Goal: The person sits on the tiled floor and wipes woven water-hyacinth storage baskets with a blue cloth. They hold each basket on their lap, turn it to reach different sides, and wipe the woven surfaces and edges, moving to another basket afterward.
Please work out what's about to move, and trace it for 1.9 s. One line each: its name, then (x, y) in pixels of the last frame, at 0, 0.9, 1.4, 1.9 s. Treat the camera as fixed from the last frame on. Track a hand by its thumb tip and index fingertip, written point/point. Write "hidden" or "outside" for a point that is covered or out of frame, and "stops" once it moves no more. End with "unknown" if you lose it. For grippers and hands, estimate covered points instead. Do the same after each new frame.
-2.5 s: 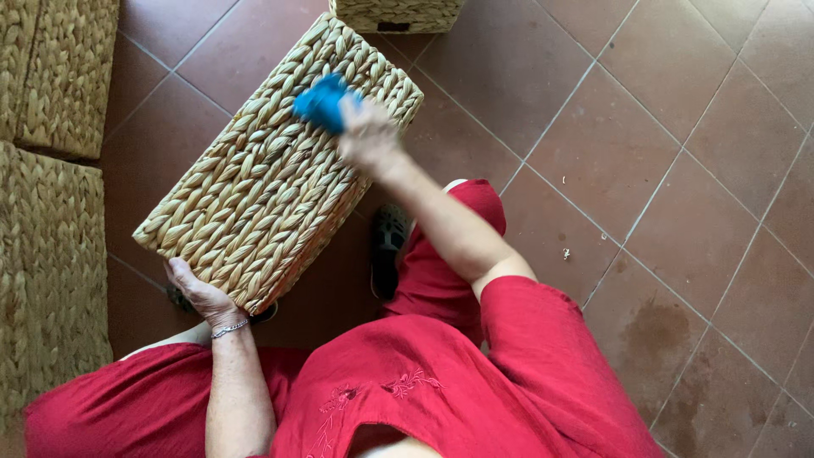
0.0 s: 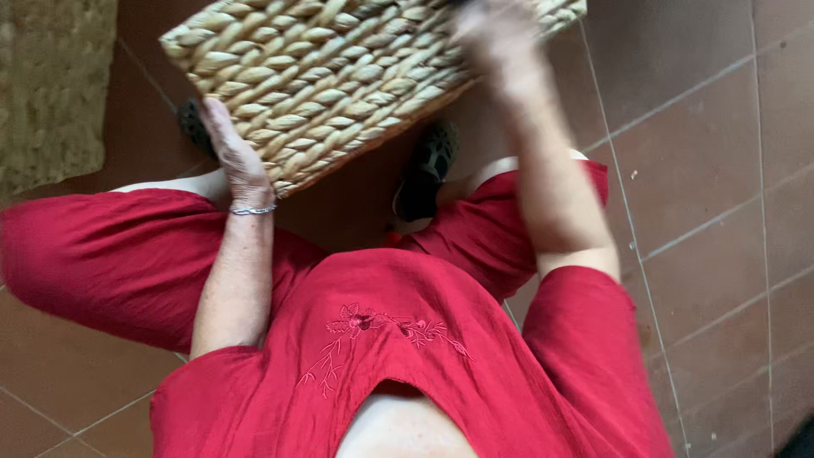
woven water-hyacinth basket: (346, 74) (360, 58) (365, 35) outside
blue cloth: hidden (568, 27) outside outside
left hand: (205, 107)/(203, 89) outside outside outside

